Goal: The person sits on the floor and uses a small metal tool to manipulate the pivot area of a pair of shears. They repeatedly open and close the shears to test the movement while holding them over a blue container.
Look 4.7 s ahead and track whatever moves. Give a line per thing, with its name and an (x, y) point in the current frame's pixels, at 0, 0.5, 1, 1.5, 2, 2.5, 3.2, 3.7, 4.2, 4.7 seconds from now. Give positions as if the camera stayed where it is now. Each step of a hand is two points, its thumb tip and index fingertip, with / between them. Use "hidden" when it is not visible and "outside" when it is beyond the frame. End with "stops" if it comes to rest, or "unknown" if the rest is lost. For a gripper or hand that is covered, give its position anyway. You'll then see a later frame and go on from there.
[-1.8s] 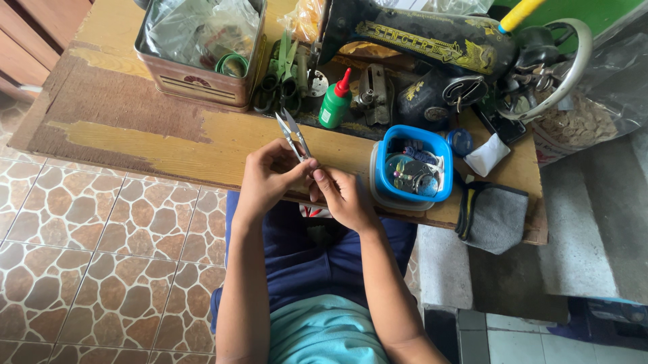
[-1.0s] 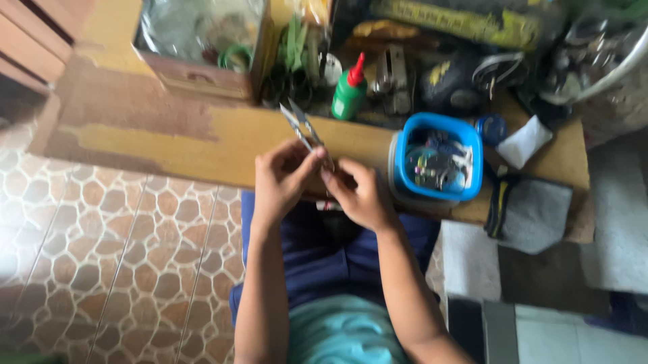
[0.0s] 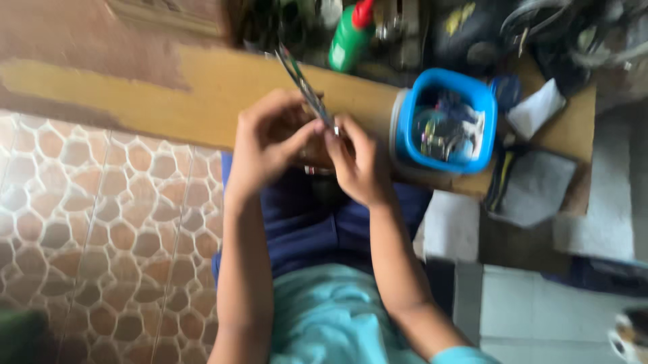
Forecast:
small metal thread snips: (308, 91) (305, 99) (311, 100) (305, 96) (307, 96) (314, 110) (320, 111) (316, 113) (316, 114) (320, 119)
left hand: (318, 126)/(312, 105) (309, 113)/(312, 111) (317, 127)/(313, 111) (314, 121)/(311, 120) (296, 102)/(297, 102) (305, 106)/(300, 107) (298, 101)/(296, 103) (297, 100)/(295, 106) (297, 100)/(293, 109) (303, 105)/(301, 109)
right hand: (327, 133)/(332, 140) (320, 141)/(325, 152) (316, 144)/(325, 149) (326, 134)/(323, 141) (334, 128)/(326, 136) (336, 128)/(326, 123) (347, 124)/(335, 119) (334, 135)/(324, 127) (333, 134)/(324, 130) (334, 136)/(334, 141)

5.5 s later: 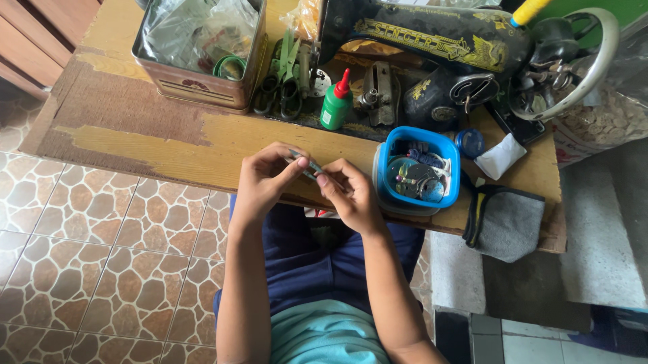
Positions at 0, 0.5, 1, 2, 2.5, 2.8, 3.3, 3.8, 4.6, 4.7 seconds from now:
left hand: (304, 163)/(302, 162) (311, 164)/(310, 167) (304, 160)/(303, 165) (304, 163)/(300, 163) (297, 158)/(296, 159) (295, 156)/(294, 156) (291, 153)/(290, 152) (271, 141)/(275, 143) (307, 164)/(306, 161) (307, 163)/(304, 162)
right hand: (320, 180)/(321, 181) (325, 171)/(327, 165) (318, 173)/(321, 163) (316, 176)/(312, 173) (320, 175)/(313, 173) (321, 176)/(314, 174) (320, 174)/(314, 175) (321, 175)/(315, 175) (327, 169)/(318, 169) (324, 172)/(316, 169)

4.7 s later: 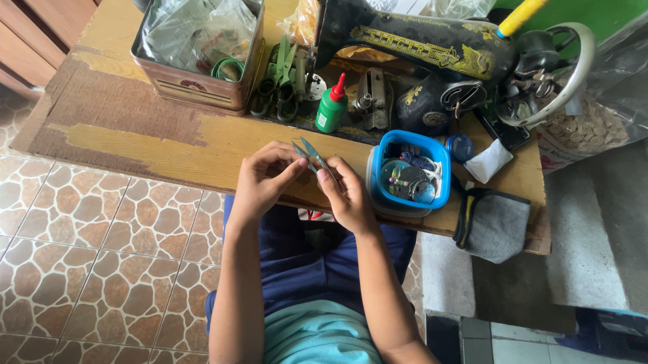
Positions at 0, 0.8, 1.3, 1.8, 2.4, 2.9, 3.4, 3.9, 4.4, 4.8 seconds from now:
small metal thread snips: (315, 160) (311, 159) (309, 160) (306, 161) (305, 165) (306, 166) (307, 163) (303, 155) (303, 155) (307, 152)
left hand: (304, 165)/(301, 164) (299, 160)/(298, 162) (300, 161)/(298, 162) (298, 165)/(296, 165) (298, 167)/(294, 167) (298, 166)/(294, 166) (297, 165)/(295, 164) (290, 155)/(288, 157) (294, 159)/(293, 157) (303, 167)/(302, 164)
right hand: (320, 174)/(312, 170) (311, 174)/(312, 157) (313, 173)/(312, 157) (313, 177)/(312, 159) (311, 179)/(308, 164) (311, 180)/(307, 164) (311, 180)/(309, 160) (308, 186)/(305, 177) (310, 183)/(311, 184) (311, 181)/(313, 181)

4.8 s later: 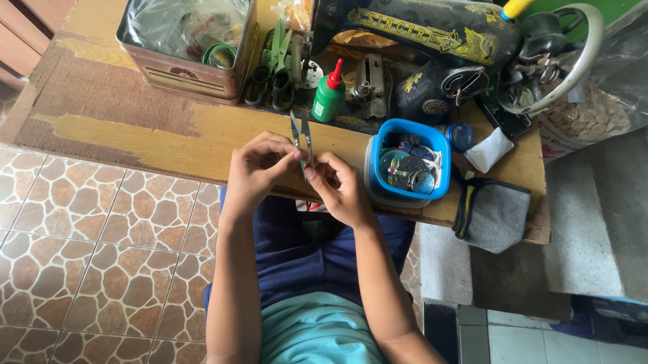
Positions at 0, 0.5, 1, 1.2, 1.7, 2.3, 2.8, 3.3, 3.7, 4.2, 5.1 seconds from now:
small metal thread snips: (303, 142) (301, 141) (296, 146) (293, 147) (290, 145) (299, 142) (281, 142) (269, 136) (277, 140) (280, 143) (285, 144)
left hand: (299, 157)/(298, 154) (304, 165)/(299, 161) (302, 164)/(298, 154) (298, 159)/(297, 154) (294, 153)/(297, 148) (302, 159)/(302, 154) (302, 157)/(298, 156) (289, 141)/(289, 146) (298, 150)/(294, 149) (299, 152)/(293, 153) (301, 155)/(291, 159)
right hand: (307, 172)/(309, 172) (306, 174)/(303, 166) (305, 178)/(295, 170) (304, 178)/(296, 172) (297, 188)/(299, 171) (302, 178)/(299, 167) (310, 167)/(301, 169) (304, 174)/(304, 180) (309, 167)/(306, 165) (315, 168)/(315, 159) (319, 169)/(317, 166)

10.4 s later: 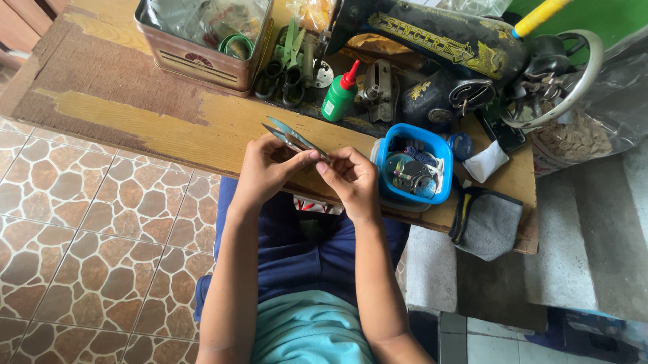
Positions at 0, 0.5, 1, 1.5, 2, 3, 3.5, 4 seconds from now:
small metal thread snips: (297, 141) (299, 138) (299, 136) (297, 138) (297, 138) (300, 126) stops
left hand: (313, 155)/(308, 152) (315, 153)/(306, 149) (315, 152)/(307, 150) (314, 151)/(309, 148) (315, 152)/(309, 147) (319, 148)/(299, 155) (317, 146)/(303, 153) (310, 144)/(312, 126)

